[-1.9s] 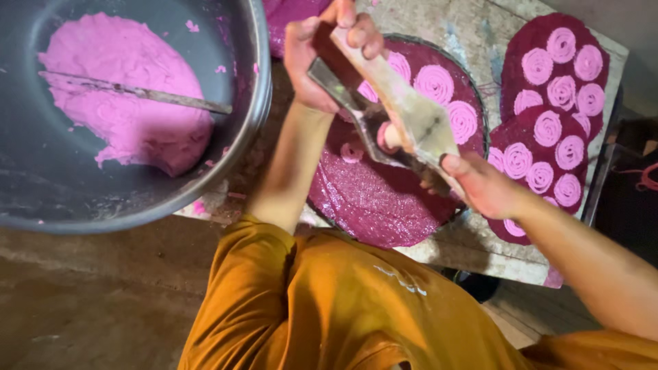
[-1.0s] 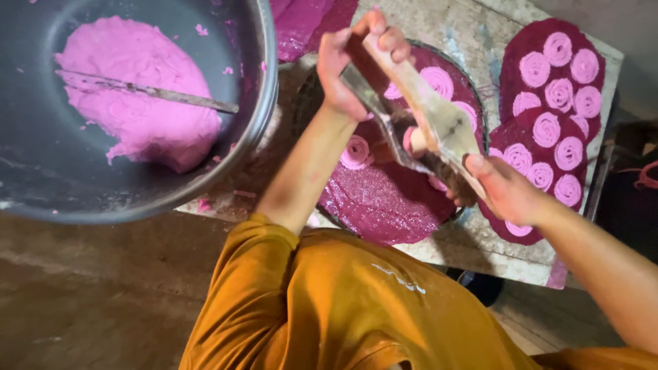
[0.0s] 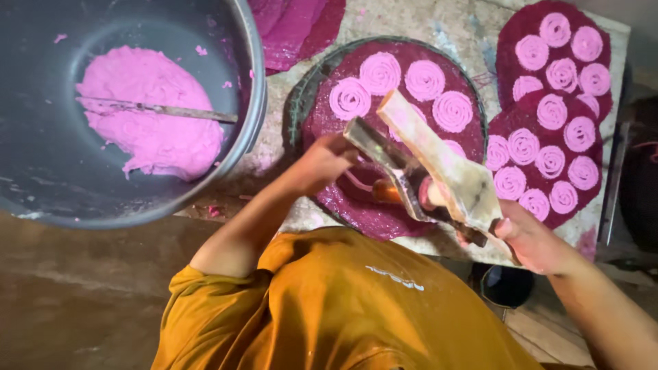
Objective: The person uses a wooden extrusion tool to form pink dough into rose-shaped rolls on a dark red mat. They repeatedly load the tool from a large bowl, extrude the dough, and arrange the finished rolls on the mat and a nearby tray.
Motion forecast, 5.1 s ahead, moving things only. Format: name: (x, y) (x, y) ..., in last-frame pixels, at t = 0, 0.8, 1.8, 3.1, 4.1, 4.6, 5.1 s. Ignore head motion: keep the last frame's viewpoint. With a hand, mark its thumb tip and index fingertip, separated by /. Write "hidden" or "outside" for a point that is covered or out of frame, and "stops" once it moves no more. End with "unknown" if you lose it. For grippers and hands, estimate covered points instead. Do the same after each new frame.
wooden dough press with copper nozzle: (437, 183) (498, 173) (495, 174) (452, 145) (469, 136) (476, 140) (481, 119)
left hand: (350, 162)/(369, 129) (374, 121)/(378, 106) (342, 129)/(358, 121) (365, 52)/(390, 76) (382, 35)/(411, 59) (391, 36)/(419, 62) outside/(437, 17)
right hand: (508, 224)/(461, 225) (510, 215)/(459, 187) (503, 225)/(455, 198) (486, 180)/(475, 206) (505, 171)/(489, 204) (507, 176)/(492, 207) (511, 160)/(487, 173)

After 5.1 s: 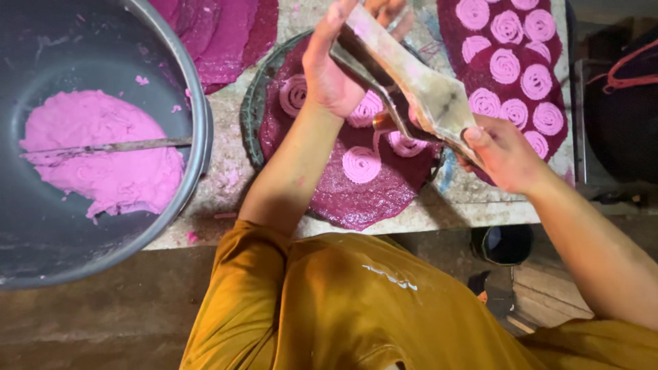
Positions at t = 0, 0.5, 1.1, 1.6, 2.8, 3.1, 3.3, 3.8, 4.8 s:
wooden dough press with copper nozzle: (419, 98) (380, 95) (427, 95) (484, 155) (327, 14) (207, 15) (225, 56) stops
dark red round mat with pink rolls: (355, 134) (355, 134) (355, 134) (355, 134) (355, 134) (355, 134) (355, 134) (379, 143) (421, 166)
left hand: outside/(357, 2) (282, 10)/(319, 22) (333, 148)/(337, 133) (367, 188)/(375, 169) (263, 195)/(270, 184) (282, 204)/(285, 188) (289, 190)/(293, 173) (297, 158)/(289, 134) (320, 124)/(330, 97)
right hand: (473, 127)/(455, 144) (433, 124)/(411, 121) (472, 135)/(435, 131) (502, 210)/(451, 190) (339, 68)/(343, 57) (218, 65)/(233, 48) (271, 73)/(274, 42) (442, 125)/(450, 122) (517, 166)/(516, 165)

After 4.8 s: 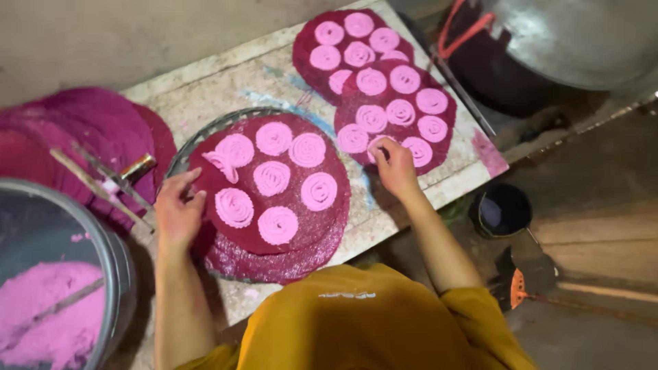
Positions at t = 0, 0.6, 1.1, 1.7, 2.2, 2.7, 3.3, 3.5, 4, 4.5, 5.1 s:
wooden dough press with copper nozzle: (113, 185) (113, 185) (113, 185) (113, 185) (98, 183) (122, 169) (183, 172) (183, 166) (164, 158) (165, 151) (164, 152)
dark red round mat with pink rolls: (269, 185) (270, 187) (284, 179) (292, 168) (275, 182) stops
pink dough rose roll: (221, 166) (221, 166) (235, 172) hidden hidden hidden hidden hidden hidden hidden hidden
left hand: (202, 192)/(198, 169) (205, 209)/(195, 196) (234, 183)/(226, 174) outside (202, 271)/(175, 258) (152, 236)/(108, 219) (124, 154)/(142, 164) (126, 155)/(143, 162) (102, 138)/(123, 146) (98, 132)/(118, 140) (94, 124)/(113, 137)
right hand: (375, 146)/(374, 145) (336, 167)/(342, 160) (339, 163)/(343, 158) (335, 123)/(330, 109) (125, 214)/(125, 170) (203, 169)/(212, 187) (242, 162)/(270, 175) (241, 159)/(264, 168) (224, 145)/(247, 148) (226, 139)/(256, 148) (224, 138)/(252, 147)

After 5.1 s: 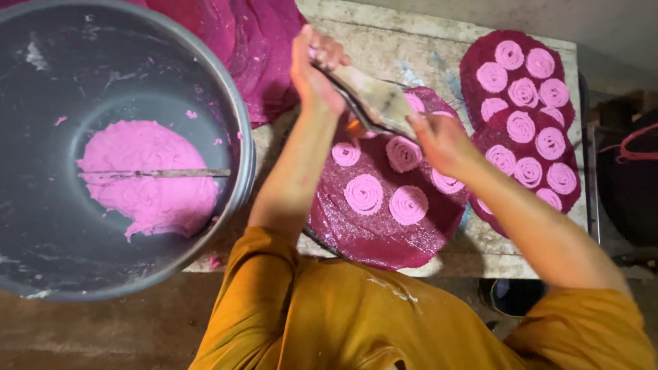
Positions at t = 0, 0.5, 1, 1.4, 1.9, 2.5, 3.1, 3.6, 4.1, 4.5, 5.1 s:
wooden dough press with copper nozzle: (375, 105) (391, 108) (380, 128) (382, 128) (459, 157) (523, 213) (513, 205) (460, 154) (237, 90) (247, 108) (247, 108)
left hand: (305, 27)/(311, 51) (321, 33)/(327, 54) (306, 43)/(313, 66) (345, 161)/(335, 129) (354, 179)/(359, 154) (357, 153)/(384, 133) (354, 156)/(375, 147) (297, 184)/(311, 156) (286, 220)/(295, 196) (309, 197)/(307, 183) (327, 177)/(323, 175)
right hand: (412, 114)/(416, 133) (430, 114)/(436, 135) (419, 134)/(428, 166) (430, 146)/(427, 175) (487, 192)/(452, 204) (525, 253)/(488, 248) (517, 245)/(482, 241) (463, 191)/(440, 197) (223, 130)/(239, 114) (445, 132)/(446, 121) (474, 160)/(476, 157)

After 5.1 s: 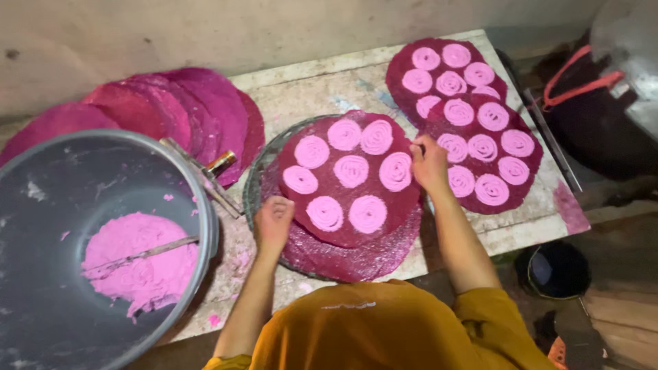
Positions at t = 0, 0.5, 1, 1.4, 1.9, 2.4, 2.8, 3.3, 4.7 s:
wooden dough press with copper nozzle: (208, 175) (208, 175) (208, 175) (208, 175) (208, 175) (205, 148) (340, 127) (538, 194) outside
dark red round mat with pink rolls: (347, 177) (474, 189) (496, 191) stops
empty dark red round mat: (355, 259) (355, 259) (355, 259) (355, 259) (355, 259) (355, 259) (312, 231) (357, 161) (327, 204)
left hand: (294, 203)/(290, 202) (414, 147)/(411, 144) (400, 170)/(396, 158) (274, 245)/(248, 234) (275, 279)/(265, 262) (270, 276)/(263, 267) (258, 239)/(252, 238) (364, 212)/(373, 197) outside
right hand: (413, 146)/(414, 143) (584, 181)/(585, 181) (576, 236)/(585, 233) (374, 223)/(362, 190) (266, 196)/(262, 178) (218, 159)/(218, 157) (358, 154)/(348, 144) (540, 235)/(533, 212) outside

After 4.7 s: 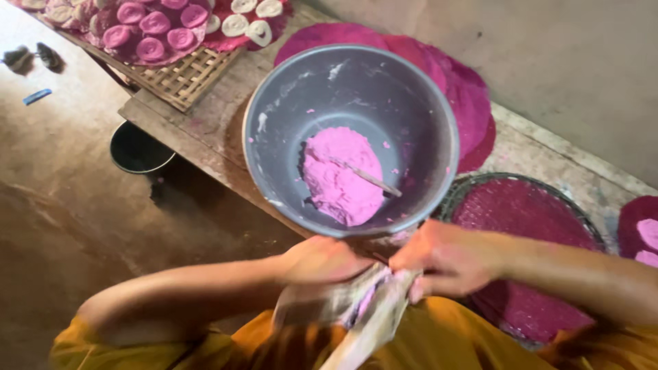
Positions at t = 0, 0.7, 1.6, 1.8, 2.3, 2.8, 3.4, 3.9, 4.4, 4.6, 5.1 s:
wooden dough press with copper nozzle: (365, 303) (326, 168) (239, 174) (245, 165) (230, 128) (242, 139) (240, 134) (234, 135) (234, 138) (229, 135) (234, 136)
large gray bowl of pink dough: (351, 141) (351, 141) (363, 142) (367, 141) (360, 140) (367, 148) (353, 131) stops
thin flat dough stick: (370, 179) (370, 179) (370, 179) (370, 179) (370, 179) (370, 179) (359, 134) (352, 140) (343, 113) (343, 113) hidden
left hand: (359, 290)/(377, 279) (326, 204)/(341, 199) (257, 196)/(259, 186) (258, 187)/(266, 178) (254, 145)/(254, 137) (266, 153)/(263, 148) (265, 153)/(264, 146) (262, 146)/(255, 128) stops
right hand: (412, 303)/(413, 284) (398, 131)/(385, 111) (431, 224)/(409, 207) (415, 237)/(402, 227) (355, 126)/(348, 116) (339, 127)/(339, 122) (385, 146)/(380, 137) (322, 138)/(317, 126) (299, 202)/(282, 178) (293, 172)/(283, 153) (363, 138)/(362, 118)

